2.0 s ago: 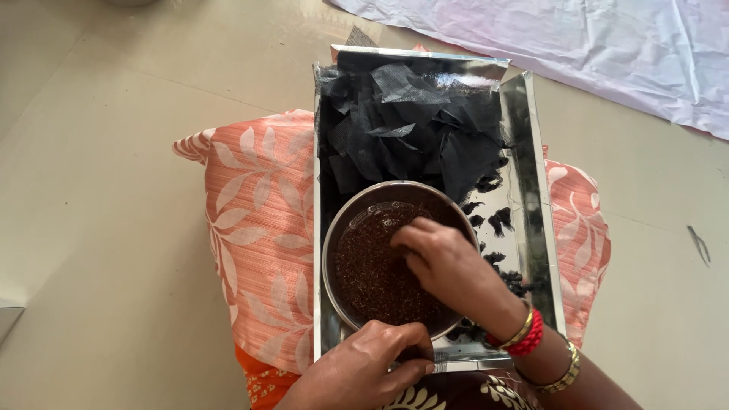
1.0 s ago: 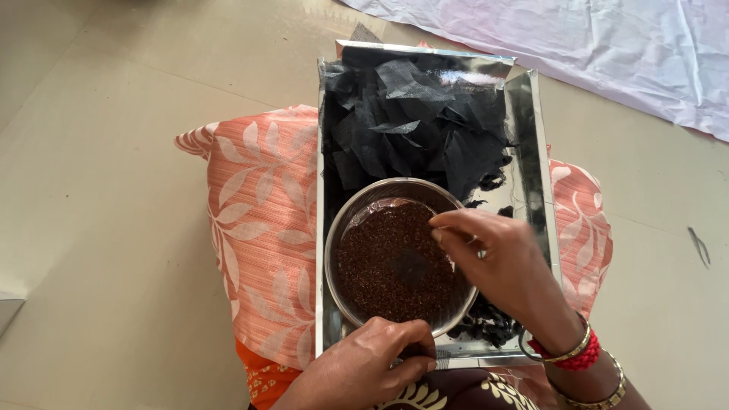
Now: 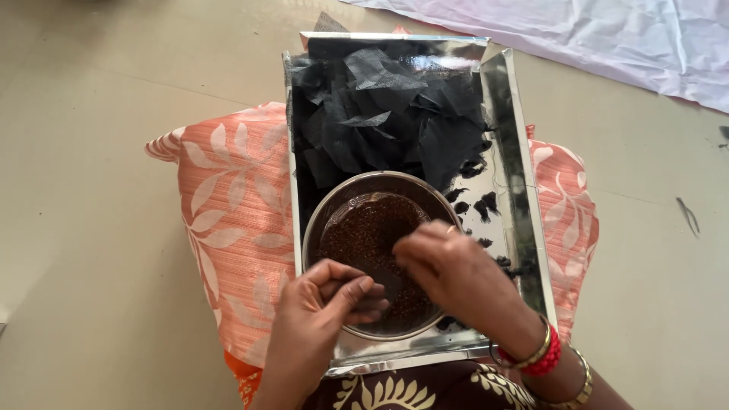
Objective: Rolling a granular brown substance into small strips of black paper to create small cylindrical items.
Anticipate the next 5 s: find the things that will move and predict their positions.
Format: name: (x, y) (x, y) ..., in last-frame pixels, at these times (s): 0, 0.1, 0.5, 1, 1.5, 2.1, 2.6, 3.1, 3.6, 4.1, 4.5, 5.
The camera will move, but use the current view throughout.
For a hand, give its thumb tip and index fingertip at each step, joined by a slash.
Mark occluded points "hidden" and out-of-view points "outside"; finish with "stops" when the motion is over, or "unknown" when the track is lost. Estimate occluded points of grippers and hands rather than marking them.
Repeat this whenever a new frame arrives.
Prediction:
small black mesh paper square: (379, 285) (373, 286) (381, 282) (402, 291) (404, 290) (404, 286) (404, 283) (409, 281) (415, 279) (415, 277) (415, 287) (423, 290)
left hand: (363, 279)/(370, 282) (355, 274)/(363, 277) (360, 272)/(376, 266) (397, 283)/(416, 275) (391, 280)/(415, 274) (386, 274)/(406, 266) (389, 278)/(412, 272) (389, 281)/(404, 273) (405, 296)/(407, 285) (407, 291)/(409, 277) (406, 295)/(405, 281) (402, 295)/(406, 282)
right hand: (402, 263)/(400, 255) (394, 288)/(391, 265) (409, 281)/(404, 271) (420, 292)/(412, 279) (434, 294)/(408, 273) (428, 298)/(421, 269) (431, 296)/(420, 282) (437, 284)/(428, 275) (436, 280)/(431, 268) (426, 289)/(425, 263) (427, 296)/(419, 274) (435, 295)/(431, 284)

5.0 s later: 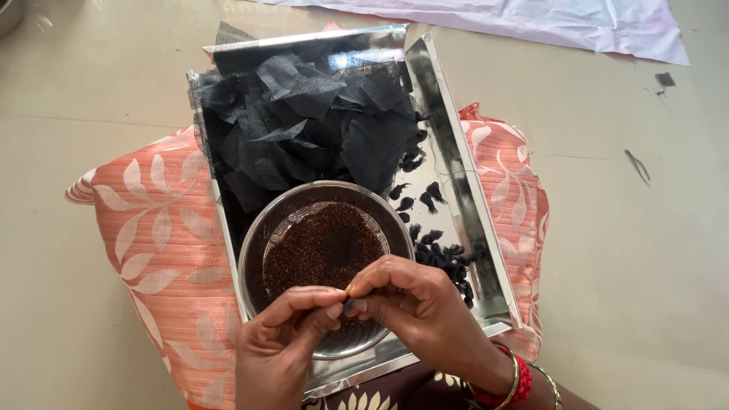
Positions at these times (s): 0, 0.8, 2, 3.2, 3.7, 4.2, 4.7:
small black mesh paper square: (351, 304) (345, 309) (354, 308) (366, 319) (359, 311) stops
left hand: (334, 311)/(336, 297) (338, 319)/(343, 308) (341, 325)/(338, 280) (347, 338)/(359, 314) (321, 304)/(349, 294) (350, 339)/(360, 313) (355, 323)/(358, 315)
right hand: (361, 308)/(354, 297) (358, 317)/(350, 307) (373, 311)/(364, 303) (376, 323)/(369, 318) (379, 315)/(375, 309) (377, 312)/(369, 311) (376, 318)/(368, 312)

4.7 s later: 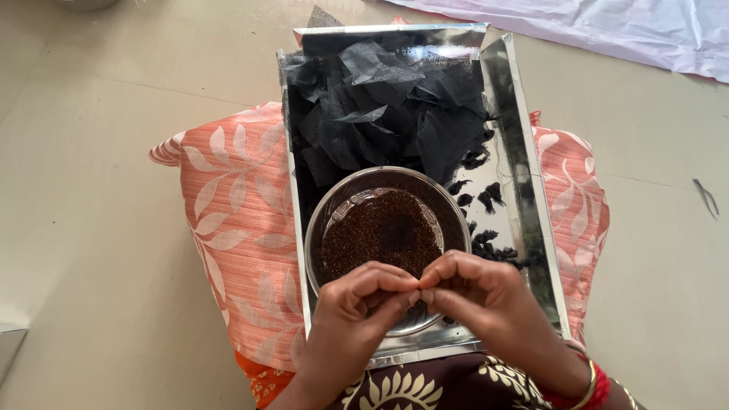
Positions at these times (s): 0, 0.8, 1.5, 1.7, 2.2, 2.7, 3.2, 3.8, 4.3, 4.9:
small black mesh paper square: (395, 233) (395, 233) (395, 233) (395, 233) (395, 233) (386, 242) (377, 264) (387, 268) (393, 288) (396, 280)
left hand: (412, 298)/(416, 291) (412, 308)/(414, 299) (403, 301)/(391, 284) (419, 310)/(418, 307) (368, 272)/(370, 248) (367, 264)/(369, 249) (364, 261)/(373, 255) (370, 267)/(381, 259) (387, 274)/(401, 267) (387, 275)/(401, 266)
right hand: (431, 297)/(423, 291) (424, 296)/(431, 302) (424, 313)/(415, 291) (429, 302)/(435, 299) (467, 262)/(467, 251) (407, 246)/(396, 226) (412, 269)/(407, 249) (422, 265)/(418, 258) (417, 281)/(399, 269) (423, 299)/(413, 274)

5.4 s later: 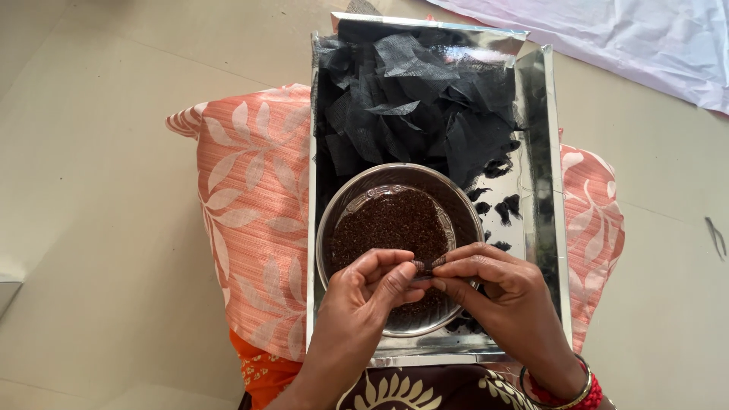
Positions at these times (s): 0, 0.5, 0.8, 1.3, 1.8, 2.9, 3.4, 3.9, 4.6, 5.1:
small black mesh paper square: (423, 273) (426, 272) (432, 274) (434, 278) (439, 286) (425, 279) (434, 285) (424, 286) (442, 312) (433, 302)
left hand: (409, 268)/(419, 261) (416, 282)/(419, 275) (420, 282)/(424, 272) (421, 280)/(424, 264) (427, 293)/(434, 287) (419, 292)/(424, 283) (424, 299)/(429, 292) (418, 295)/(415, 282) (439, 329)/(444, 322) (427, 295)/(413, 285)
right hand: (444, 286)/(440, 273) (441, 286)/(441, 274) (442, 286)/(445, 274) (450, 289)/(448, 274) (445, 295)/(443, 278) (433, 286)/(434, 279) (443, 283)/(441, 278) (436, 297)/(427, 282) (446, 306)/(453, 330) (452, 314)/(441, 291)

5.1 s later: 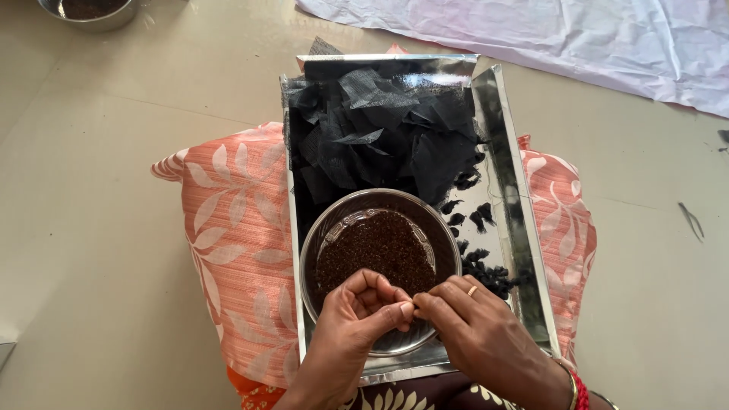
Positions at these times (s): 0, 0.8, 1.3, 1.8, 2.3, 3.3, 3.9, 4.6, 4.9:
small black mesh paper square: hidden hidden hidden hidden hidden hidden (429, 164) (369, 275) (366, 268)
left hand: (407, 304)/(394, 296) (404, 305)/(387, 294) (406, 319)/(392, 312) (403, 315)/(385, 307) (414, 327)/(413, 326) (415, 301)/(419, 288) (409, 297)/(415, 292) (347, 265)/(363, 248) (349, 269)/(362, 251)
right hand: (432, 319)/(420, 298) (426, 318)/(417, 299) (420, 316)/(427, 318) (418, 319)/(419, 311) (417, 316)/(432, 321) (437, 213)/(453, 190) (432, 162)/(434, 146) (420, 277)/(405, 254) (411, 296)/(397, 284)

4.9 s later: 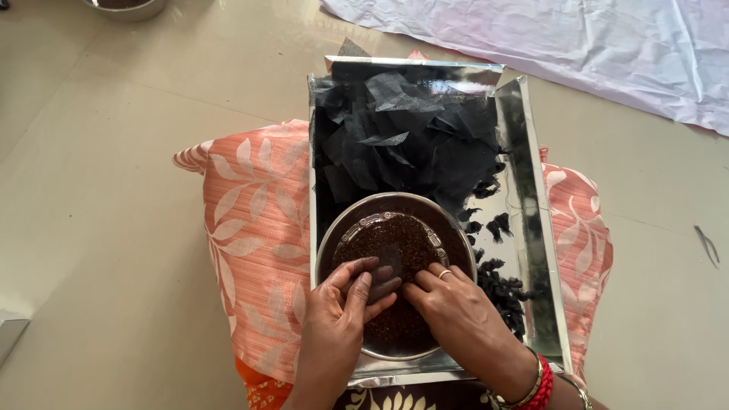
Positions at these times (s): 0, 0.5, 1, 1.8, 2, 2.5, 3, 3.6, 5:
small black mesh paper square: (384, 273) (406, 298) (406, 297) (412, 296) (411, 297) (413, 284) (417, 287) (426, 293) (424, 301)
left hand: (368, 273)/(380, 256) (392, 284)/(410, 279) (397, 285)/(416, 282) (395, 282)/(416, 278) (400, 288)/(416, 281) (412, 308)/(406, 268) (408, 299)/(416, 280) (421, 299)/(420, 293) (420, 307)/(425, 300)
right hand: (425, 304)/(411, 292) (422, 293)/(417, 282) (428, 295)/(414, 281) (431, 309)/(423, 291) (432, 305)/(423, 292) (440, 295)/(434, 286) (428, 306)/(426, 293) (431, 307)/(423, 281) (434, 309)/(428, 302)

